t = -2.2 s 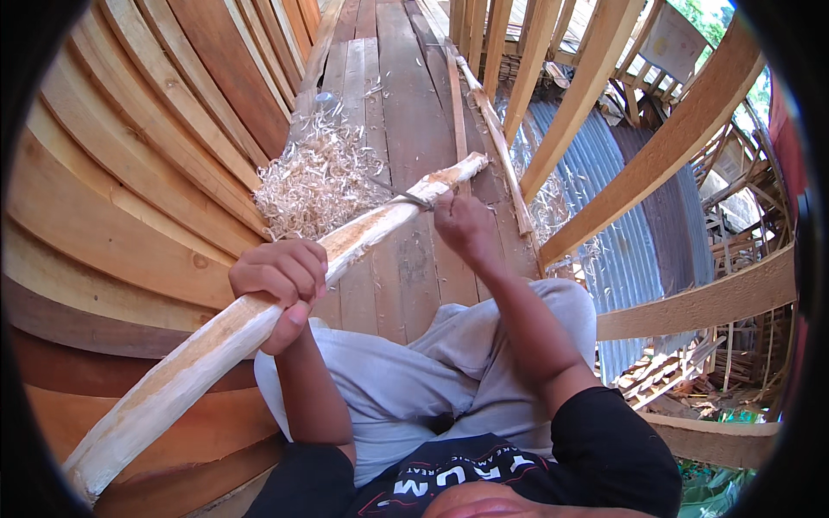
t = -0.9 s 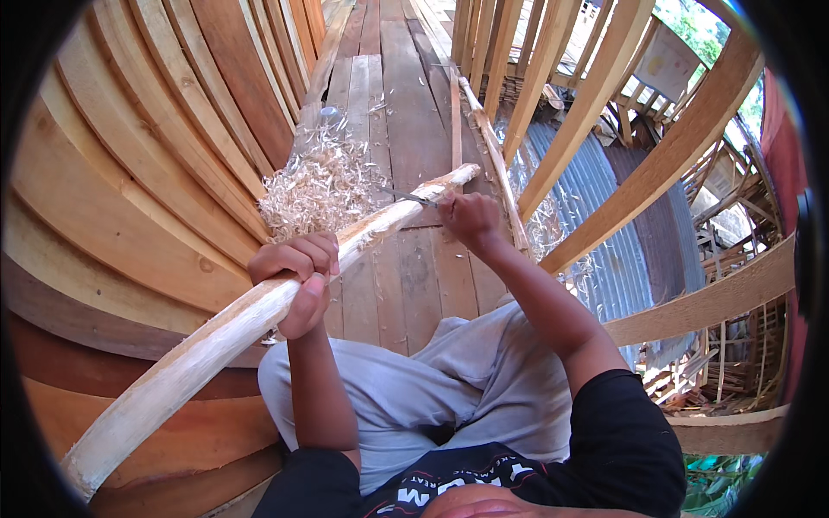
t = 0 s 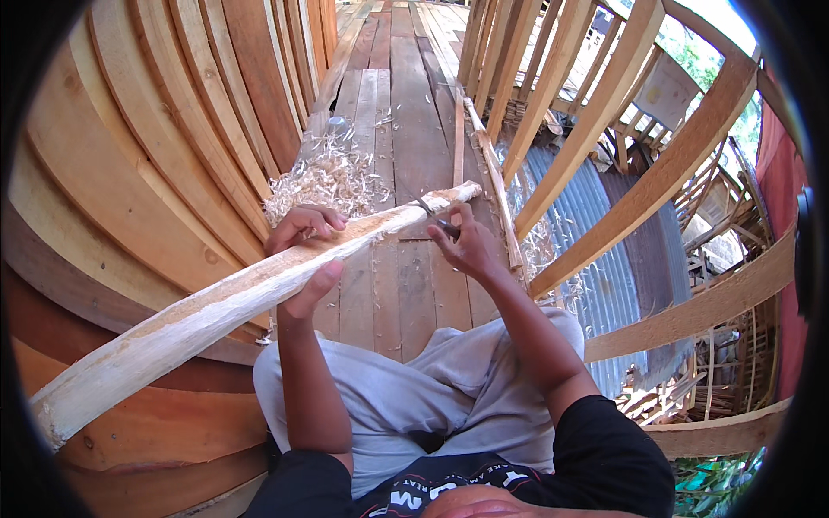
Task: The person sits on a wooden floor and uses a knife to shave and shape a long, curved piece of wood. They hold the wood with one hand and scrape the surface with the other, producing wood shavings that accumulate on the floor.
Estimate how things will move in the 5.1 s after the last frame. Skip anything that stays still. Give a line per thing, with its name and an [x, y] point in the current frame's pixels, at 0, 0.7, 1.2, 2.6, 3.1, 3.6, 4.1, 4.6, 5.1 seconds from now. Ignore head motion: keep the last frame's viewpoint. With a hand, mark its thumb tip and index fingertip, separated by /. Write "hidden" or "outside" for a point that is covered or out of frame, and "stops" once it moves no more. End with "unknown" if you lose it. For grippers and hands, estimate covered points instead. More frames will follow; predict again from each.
long curved peeled wooden stick: [311, 256] [343, 251] [331, 252] [341, 255] [322, 258] [320, 257] [312, 257] [309, 253] [355, 247]
knife with dark handle: [431, 215] [433, 219] [425, 188] [419, 209] [422, 206] [417, 213] [407, 216] [399, 214] [418, 199]
left hand: [339, 265]/[332, 248] [349, 296]/[335, 221] [319, 303]/[321, 251] [277, 266]/[282, 269] [300, 419]/[279, 318] unknown
right hand: [441, 221]/[454, 228] [419, 232]/[427, 231] [424, 225]/[430, 209] [421, 240]/[441, 225] [421, 237]/[432, 226] [422, 239]/[428, 228] [419, 244]/[428, 235] [412, 243]/[422, 232] [437, 229]/[443, 222]

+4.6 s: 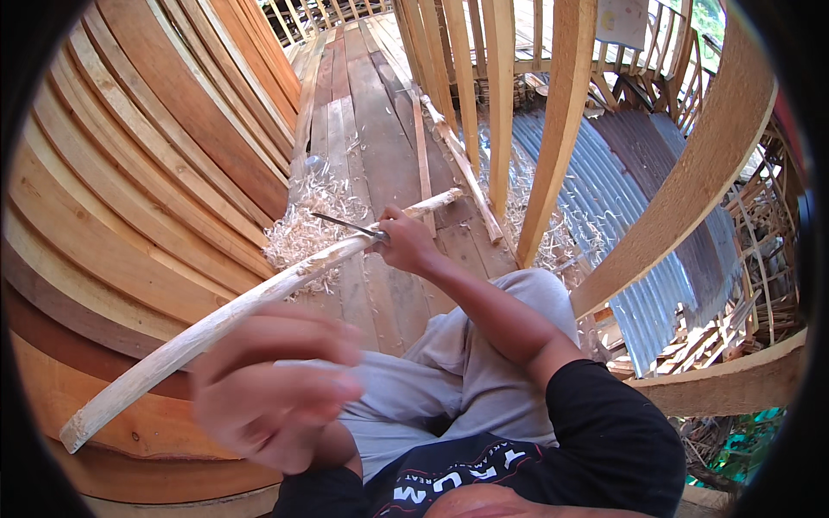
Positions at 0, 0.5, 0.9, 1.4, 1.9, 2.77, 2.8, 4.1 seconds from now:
long curved peeled wooden stick: [290, 280] [300, 265] [308, 238] [284, 202] [266, 221] [265, 238] [265, 238] [296, 242]
knife with dark handle: [355, 228] [363, 210] [387, 181] [361, 194] [351, 199] [362, 217] [363, 216] [396, 179]
left hand: [350, 433]/[341, 354] [235, 318]/[216, 294] [241, 246]/[244, 259] [164, 181]/[174, 188] [179, 228]/[166, 211] [172, 245]/[176, 243] [173, 244]/[177, 243] [193, 276]/[204, 284]
right hand: [373, 248]/[380, 237] [389, 230]/[392, 222] [398, 209]/[407, 200] [377, 221]/[397, 209] [357, 230]/[372, 213] [378, 231]/[387, 222] [379, 229]/[389, 222] [412, 200]/[416, 197]

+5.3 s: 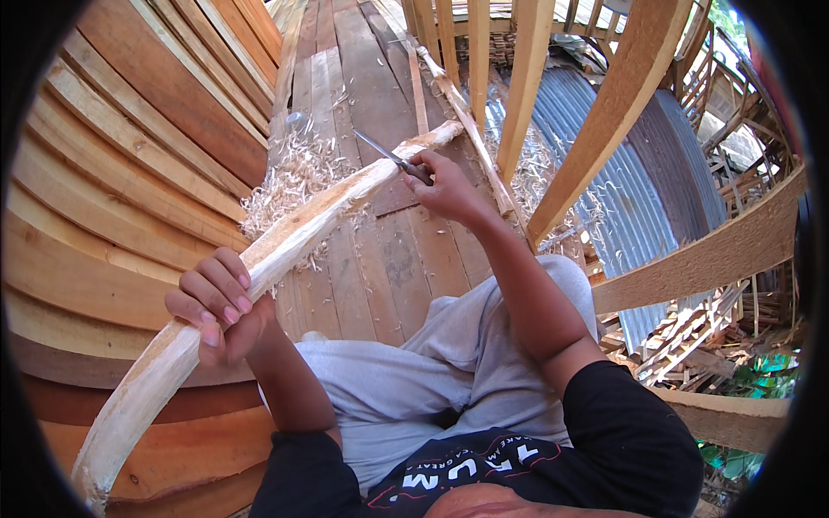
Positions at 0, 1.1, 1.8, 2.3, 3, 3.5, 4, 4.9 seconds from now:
long curved peeled wooden stick: [295, 236] [276, 236] [268, 238] [266, 240] [261, 240] [271, 240] [279, 250] [274, 254]
knife with dark handle: [394, 158] [384, 168] [368, 194] [373, 190] [360, 180] [357, 179] [344, 199] [337, 222]
left hand: [211, 329]/[211, 323] [191, 306]/[196, 299] [184, 296]/[192, 301] [184, 296]/[188, 297] [183, 291]/[188, 294] [194, 300]/[197, 301] [207, 320]/[211, 313] [205, 314]/[208, 311]
right hand: [409, 175]/[417, 174] [388, 184]/[409, 207] [386, 190]/[402, 227] [401, 192]/[403, 228] [389, 184]/[400, 207] [381, 199]/[390, 214] [389, 189]/[397, 220] [367, 197]/[389, 230]

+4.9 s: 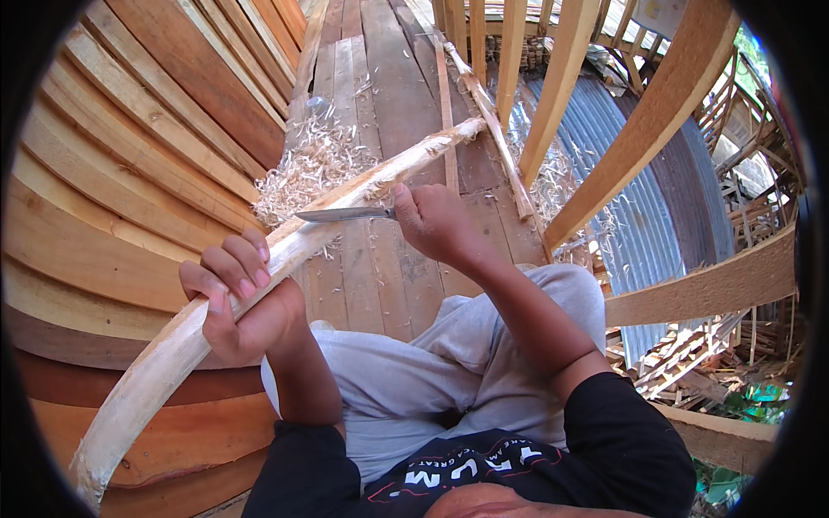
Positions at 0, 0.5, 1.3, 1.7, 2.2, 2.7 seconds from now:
long curved peeled wooden stick: [298, 241] [297, 246] [318, 236] [314, 227] [312, 233] [310, 238]
knife with dark handle: [359, 212] [355, 202] [412, 175] [397, 174] [421, 165] [383, 179]
left hand: [217, 301]/[221, 297] [227, 305]/[228, 298] [248, 325]/[241, 317] [227, 305]/[226, 302] [270, 323]/[250, 321] [266, 324]/[244, 320]
right hand: [393, 189]/[411, 225] [412, 172]/[415, 209] [432, 174]/[436, 194] [434, 170]/[435, 194] [445, 163]/[444, 191] [422, 178]/[428, 203]

